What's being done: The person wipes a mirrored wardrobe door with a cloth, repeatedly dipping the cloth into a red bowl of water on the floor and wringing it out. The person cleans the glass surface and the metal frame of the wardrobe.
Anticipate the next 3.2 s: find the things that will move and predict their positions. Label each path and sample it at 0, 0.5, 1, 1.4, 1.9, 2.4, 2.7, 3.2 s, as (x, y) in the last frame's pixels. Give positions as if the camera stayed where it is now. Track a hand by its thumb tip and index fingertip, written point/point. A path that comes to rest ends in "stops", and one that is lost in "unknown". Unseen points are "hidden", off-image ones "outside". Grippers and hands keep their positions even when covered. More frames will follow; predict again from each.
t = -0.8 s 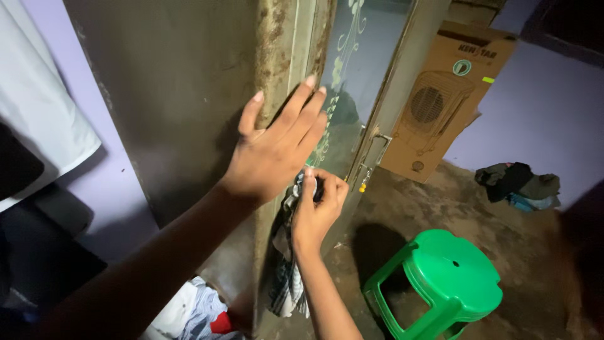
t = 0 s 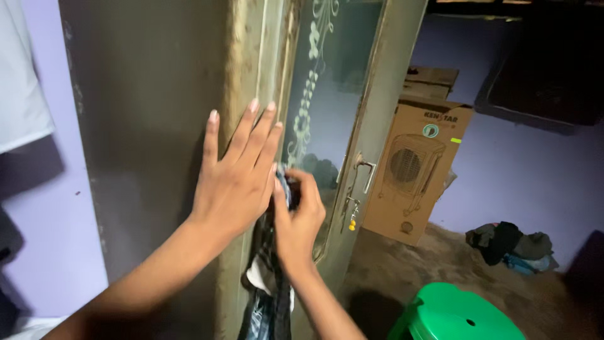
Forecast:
dark and blue checked cloth: (268, 260) (285, 236) (290, 215) (287, 225) (267, 266) (278, 240) (277, 265) (276, 262)
left hand: (274, 165)/(276, 122) (262, 128)/(261, 85) (255, 138)/(264, 99) (255, 132)/(261, 93) (253, 128)/(259, 88) (255, 125)/(259, 85) (255, 122)/(262, 84) (258, 125)/(265, 87)
right hand: (275, 179)/(286, 173) (277, 142)/(288, 125) (288, 98)/(295, 91) (283, 117)/(290, 108) (267, 186)/(269, 166) (278, 148)/(283, 134) (275, 181)/(279, 166) (279, 176)/(282, 164)

